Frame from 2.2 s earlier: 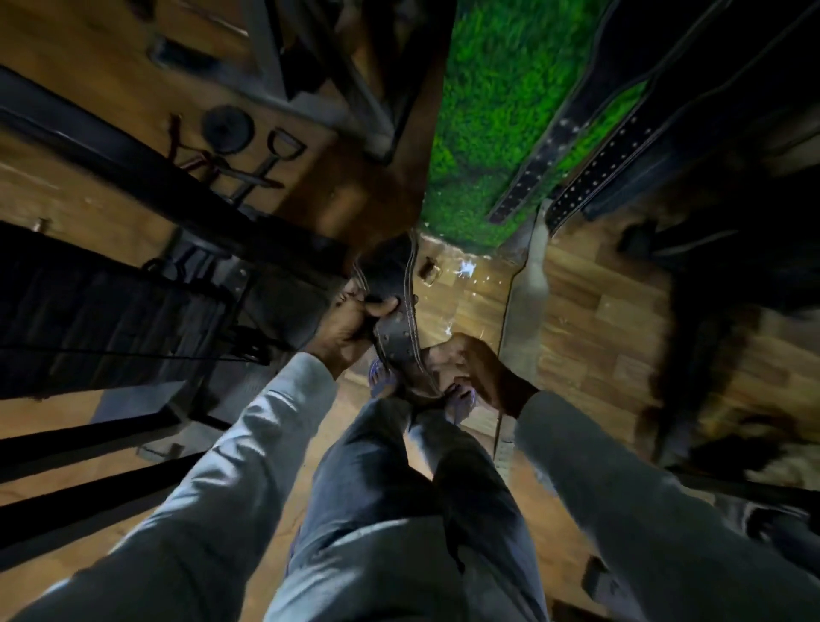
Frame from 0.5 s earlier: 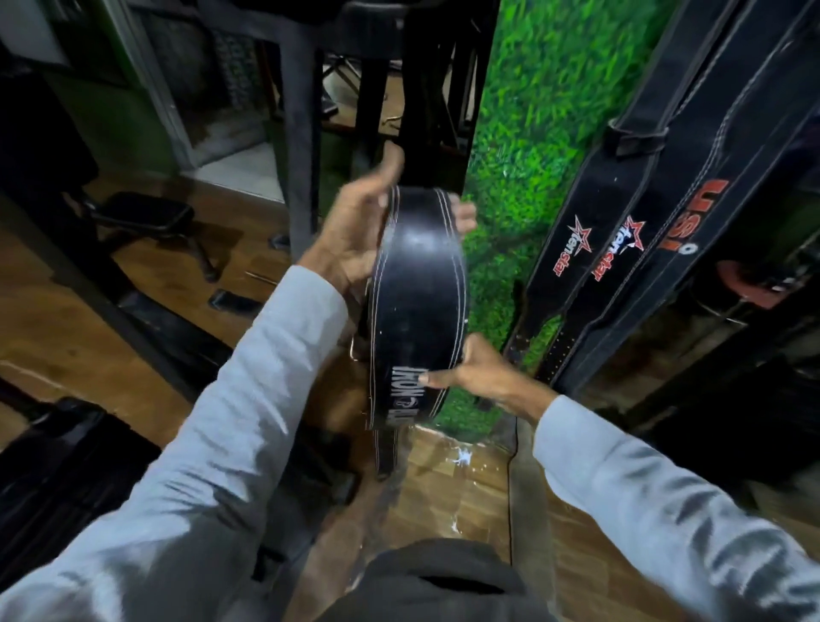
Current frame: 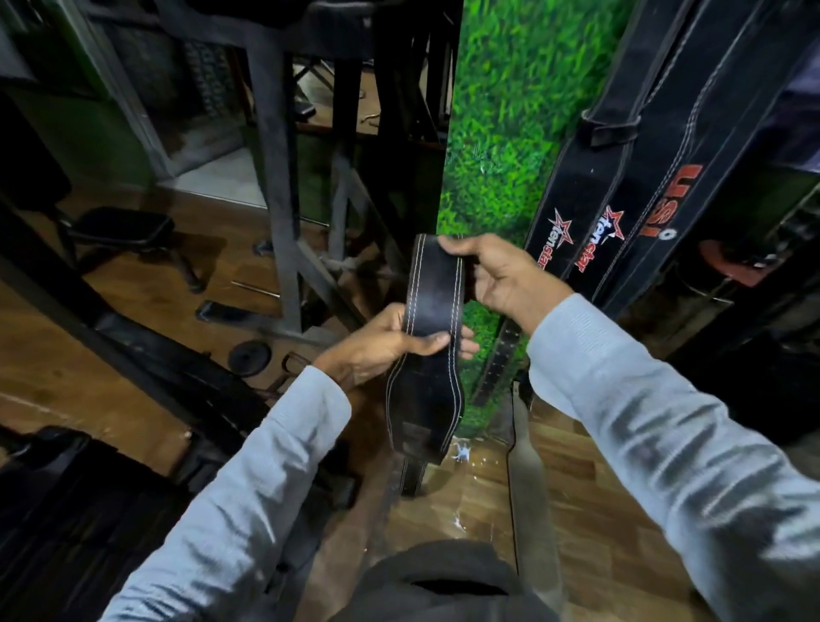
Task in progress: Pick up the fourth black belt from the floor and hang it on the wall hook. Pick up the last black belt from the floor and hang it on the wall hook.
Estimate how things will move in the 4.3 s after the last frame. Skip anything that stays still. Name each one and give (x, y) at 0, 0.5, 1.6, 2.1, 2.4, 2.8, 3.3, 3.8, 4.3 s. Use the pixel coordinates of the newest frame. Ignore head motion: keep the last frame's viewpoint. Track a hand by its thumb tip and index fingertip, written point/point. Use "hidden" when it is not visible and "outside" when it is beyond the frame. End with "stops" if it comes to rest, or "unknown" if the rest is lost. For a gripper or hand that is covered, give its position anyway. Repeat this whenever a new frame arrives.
black Iron Blast lifting belt: (425, 385) (428, 407) (448, 380) (496, 255) (502, 191) (504, 180) (505, 252) stops
left hand: (447, 343)/(462, 337) (463, 284)/(471, 280) (461, 107)/(469, 121) outside outside outside outside (595, 126)/(594, 112) (612, 488)/(615, 474)
right hand: (435, 245)/(433, 248) (463, 328)/(472, 335) (549, 77)/(537, 102) outside outside outside outside (646, 132)/(657, 123) (632, 508)/(632, 496)

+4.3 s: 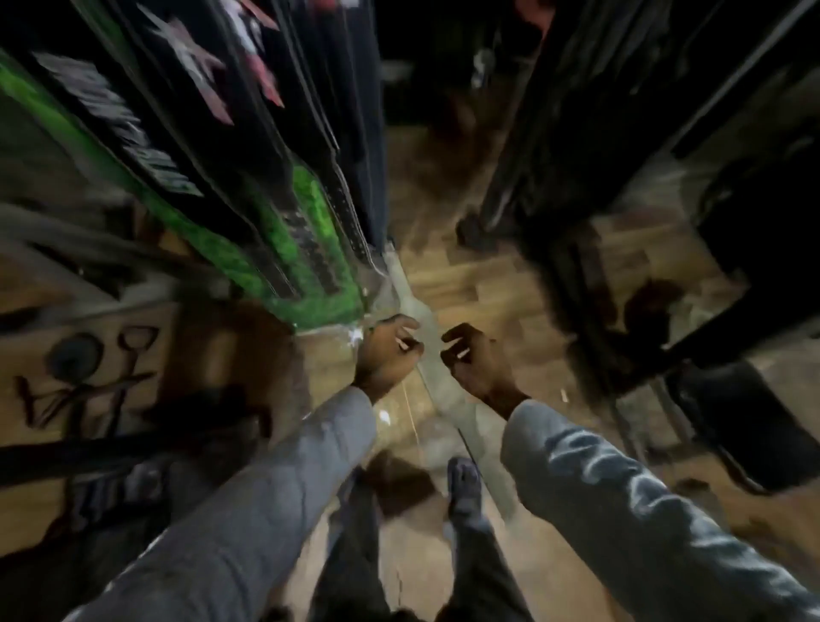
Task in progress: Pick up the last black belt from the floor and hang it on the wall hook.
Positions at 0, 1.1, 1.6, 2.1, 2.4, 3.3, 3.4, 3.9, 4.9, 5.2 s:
wide black USI belt with tan underside: (439, 372) (439, 372) (431, 370) (427, 368) (432, 342) (244, 295) (228, 276) (59, 160) (121, 217) (150, 283)
left hand: (419, 351)/(420, 335) (454, 473)/(453, 473) (457, 424)/(453, 437) (427, 413)/(438, 426) (434, 394)/(436, 397) unknown
right hand: (444, 359)/(443, 346) (480, 479)/(496, 471) (456, 458)/(454, 455) (413, 444)/(400, 443) unknown

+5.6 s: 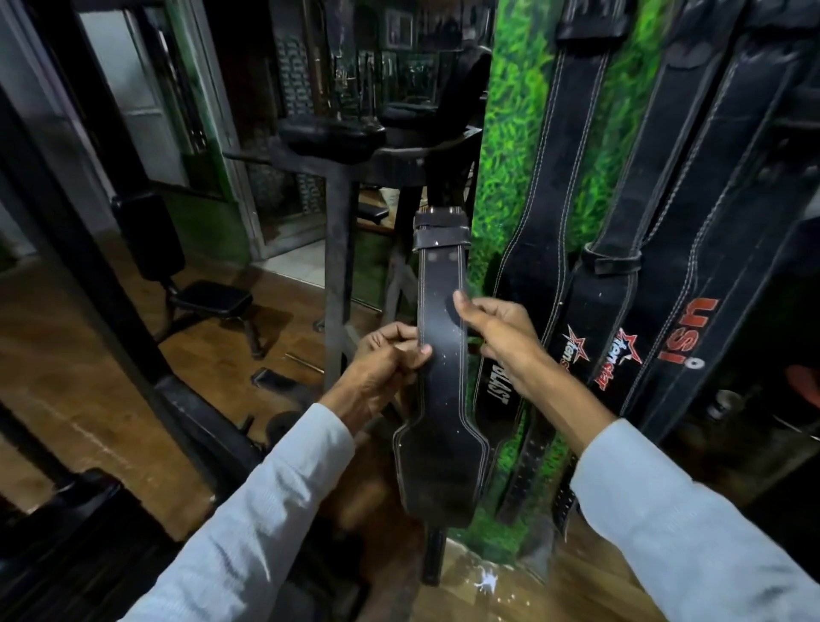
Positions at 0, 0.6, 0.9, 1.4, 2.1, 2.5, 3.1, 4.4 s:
wide black USI belt with tan underside: (442, 442) (391, 505) (388, 519) (390, 505) (447, 344) (458, 291) (462, 331) (436, 450)
left hand: (433, 356)/(423, 341) (421, 330)/(425, 325) (436, 340)/(441, 336) (429, 338)/(434, 341) (476, 152)/(484, 157) (510, 41)/(513, 69) (512, 197)/(508, 206) (406, 360)/(414, 418)
right hand: (454, 293)/(449, 310) (477, 320)/(464, 321) (460, 221)/(424, 281) (452, 199)/(427, 242) (509, 26)/outside outside (504, 88)/(505, 95) (442, 399)/(468, 405)

